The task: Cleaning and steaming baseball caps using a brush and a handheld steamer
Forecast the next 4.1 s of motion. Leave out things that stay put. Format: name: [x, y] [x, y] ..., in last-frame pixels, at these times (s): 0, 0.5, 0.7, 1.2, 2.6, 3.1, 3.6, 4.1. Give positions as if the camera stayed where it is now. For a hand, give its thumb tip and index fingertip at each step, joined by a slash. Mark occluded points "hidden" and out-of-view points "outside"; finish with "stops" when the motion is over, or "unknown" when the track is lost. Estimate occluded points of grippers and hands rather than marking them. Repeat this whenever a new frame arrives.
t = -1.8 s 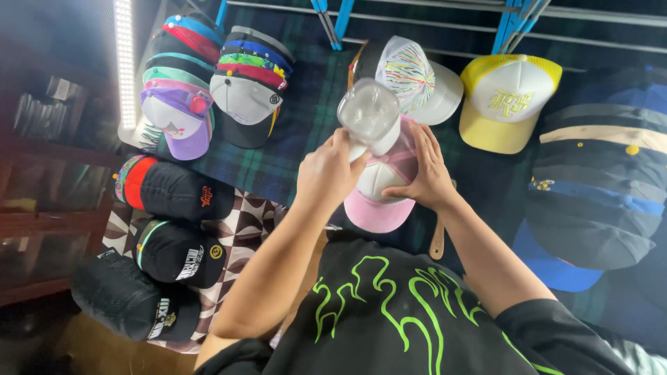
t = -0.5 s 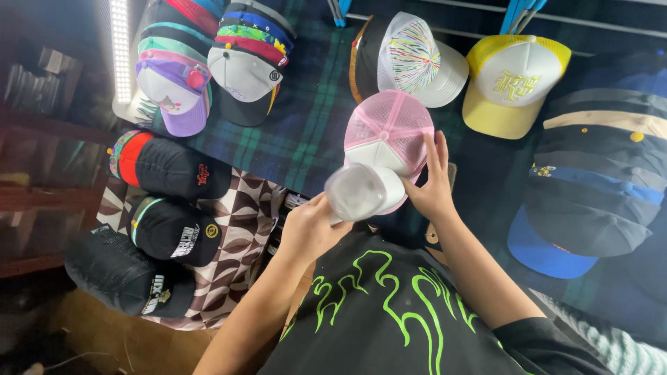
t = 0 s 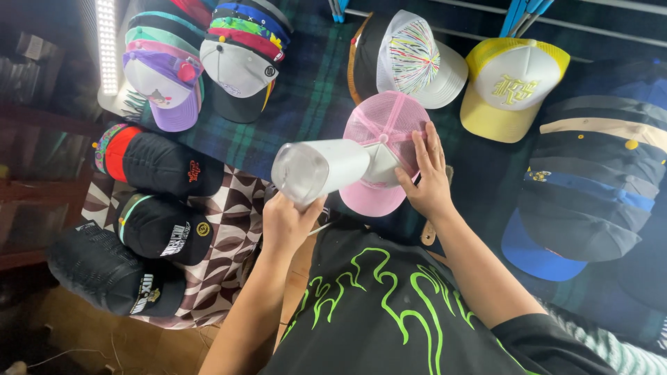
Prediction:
white handheld steamer: [321, 172] [357, 82] [428, 82] [421, 184] [303, 120] [320, 123] [310, 113] [302, 111]
pink and white trucker cap: [386, 151] [386, 151] [386, 151] [386, 151] [386, 151] [386, 151] [361, 130] [386, 126]
left hand: [324, 197]/[305, 200] [351, 123]/[331, 108] [400, 126]/[382, 108] [384, 202]/[385, 168] [294, 126]/[290, 131] [311, 130]/[306, 135] [294, 116]/[299, 116] [379, 117]/[383, 86]
right hand: [395, 170]/[414, 132] [392, 171]/[419, 128] [394, 170]/[438, 133] [407, 186]/[420, 160] [381, 132]/[397, 109] [421, 181]/[426, 172] [397, 216]/[405, 208] [394, 210]/[397, 200]

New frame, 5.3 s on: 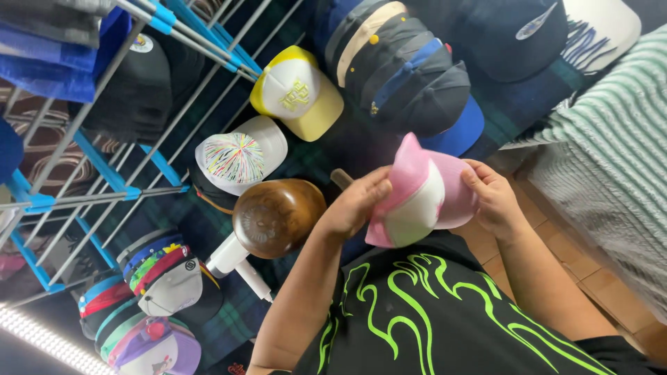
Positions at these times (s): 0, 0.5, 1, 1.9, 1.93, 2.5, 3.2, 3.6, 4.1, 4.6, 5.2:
pink and white trucker cap: [420, 193] [454, 176] [454, 173] [305, 106] [309, 106] [313, 96] [294, 98] stops
white mesh cap with multicolored streaks: [240, 157] [240, 157] [240, 157] [240, 157] [240, 157] [240, 157] [184, 144] [228, 216] [344, 220] [317, 255] [326, 248]
left hand: [392, 183]/[410, 167] [433, 192]/[433, 169] [454, 199]/[457, 187] [257, 236]/[250, 228] [261, 236]/[252, 227] [211, 220]/[198, 214] [115, 159]/[131, 141] [207, 250]/[202, 237] [279, 246]/[291, 246] [288, 240]/[294, 235] [256, 274]/[264, 270]
right hand: [467, 168]/[460, 162] [487, 176]/[481, 165] [490, 170]/[484, 147] [328, 129]/[337, 123] [330, 129]/[340, 123] [340, 112]/[356, 104] [318, 133]/[319, 109] [324, 181]/[303, 181] [372, 194]/[361, 194] [328, 218]/[326, 217] [353, 204]/[346, 202]

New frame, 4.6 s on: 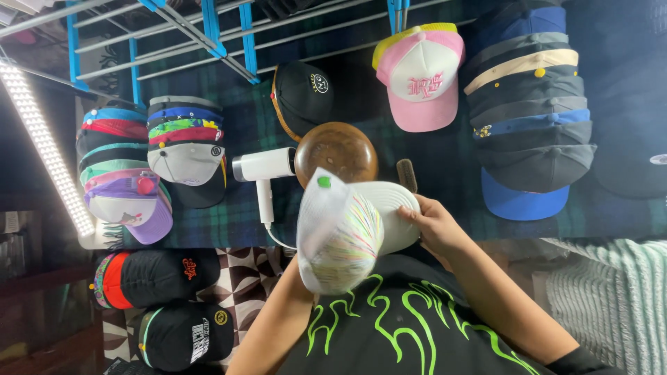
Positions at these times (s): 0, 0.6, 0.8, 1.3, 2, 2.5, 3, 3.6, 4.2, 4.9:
pink and white trucker cap: [421, 79] [421, 79] [421, 79] [421, 79] [421, 79] [421, 79] [421, 79] [419, 84] [415, 90] [421, 97]
white mesh cap with multicolored streaks: [351, 229] [362, 227] [366, 229] [354, 172] [357, 186] [337, 177] [348, 179] [339, 184] [344, 180] [338, 175]
left hand: [355, 202]/[360, 201] [318, 215]/[324, 215] [295, 215]/[305, 233] [300, 129]/[305, 114] [347, 124]/[351, 121] [297, 135]/[309, 124] [300, 133]/[315, 127] [288, 171]/[296, 164] [293, 176]/[294, 165] [279, 154]/[279, 135]
right hand: [397, 207]/[391, 203] [414, 208]/[405, 202] [421, 193]/[414, 186] [397, 195]/[394, 194] [370, 231]/[373, 233] [337, 164]/[354, 141] [386, 147]/[393, 133] [435, 110]/[445, 114] [412, 105]/[430, 115] [356, 141]/[363, 123]

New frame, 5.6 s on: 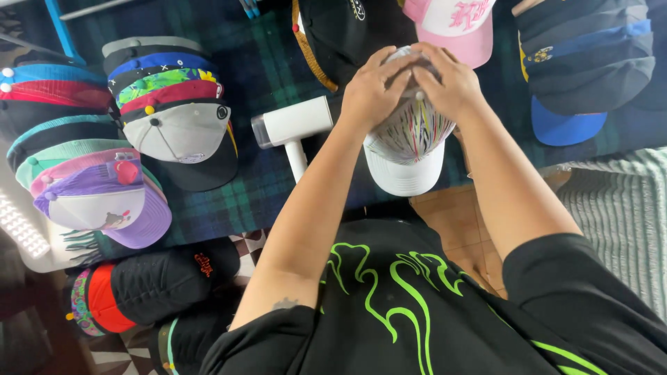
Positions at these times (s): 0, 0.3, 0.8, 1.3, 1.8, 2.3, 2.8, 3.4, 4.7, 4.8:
white mesh cap with multicolored streaks: [406, 125] [409, 117] [409, 119] [403, 118] [400, 112] [403, 114] [403, 114] [406, 113] [407, 107] [403, 107]
wooden brush: [478, 139] [478, 139] [478, 139] [464, 129] [515, 104] [498, 160] [496, 149] [443, 210] [372, 184] [404, 217]
left hand: [407, 71]/[416, 56] [358, 91]/[359, 80] [377, 167]/[378, 168] [390, 184]/[383, 178] [393, 183]/[389, 179] [396, 184]/[391, 181] [397, 185]/[391, 181] [366, 200]/[391, 182] [359, 213]/[389, 182] [359, 211]/[387, 183]
right hand: [420, 68]/[413, 48] [459, 83]/[451, 74] [439, 149]/[448, 128] [454, 159]/[471, 130] [512, 120]/[523, 95] [497, 175]/[496, 152] [495, 164]/[497, 140] [466, 205]/[455, 203] [385, 176]/[376, 170] [421, 204]/[413, 202]

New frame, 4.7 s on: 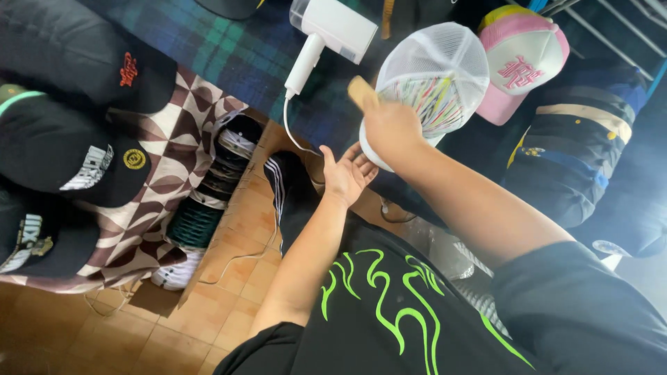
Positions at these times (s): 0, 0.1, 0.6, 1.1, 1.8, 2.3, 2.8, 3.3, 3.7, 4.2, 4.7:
white mesh cap with multicolored streaks: [430, 89] [428, 87] [426, 94] [421, 96] stops
wooden brush: [368, 100] [360, 164] [414, 170] [460, 173] [504, 109] [472, 88] [454, 16] [386, 121] [424, 18] [448, 183] [507, 32]
left hand: [318, 146]/[363, 143] [319, 146]/[361, 142] [321, 141]/[362, 140] [386, 144]/[360, 125] [397, 146]/[370, 121] [394, 143]/[370, 116] [384, 145]/[367, 112] [382, 145]/[366, 114] [377, 142]/[361, 121] [385, 144]/[366, 124] [399, 138]/[374, 100]
right hand: [375, 117]/[372, 107] [378, 172]/[371, 169] [431, 195]/[436, 196] [444, 197]/[464, 177] [491, 134]/[508, 114] [486, 120]/[487, 112] [511, 41]/[452, 29] [375, 108]/[386, 101] [441, 19]/[431, 20] [457, 203]/[459, 188] [497, 63]/[495, 80]

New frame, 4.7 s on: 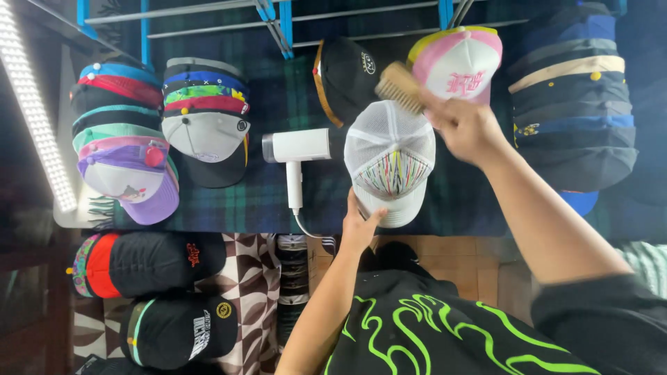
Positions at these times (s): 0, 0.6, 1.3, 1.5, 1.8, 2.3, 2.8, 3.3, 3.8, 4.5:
wooden brush: [410, 94] [417, 79] [365, 96] [353, 101] [430, 106] [439, 162] [452, 144] [381, 141] [439, 117] [459, 163]
left hand: [387, 205]/[353, 183] [380, 205]/[350, 182] [381, 203]/[351, 182] [382, 204]/[352, 181] [383, 206]/[351, 182] [385, 203]/[353, 180] [384, 203]/[353, 190] [383, 206]/[352, 197] [380, 209]/[361, 209] [364, 197]/[357, 192]
right hand: [422, 113]/[430, 123] [437, 111]/[434, 107] [338, 167]/[346, 160] [375, 103]/[380, 104] [437, 135]/[422, 118] [438, 187]/[447, 167] [450, 168]/[456, 147] [414, 149]/[410, 150] [441, 145]/[448, 122] [446, 190]/[454, 172]

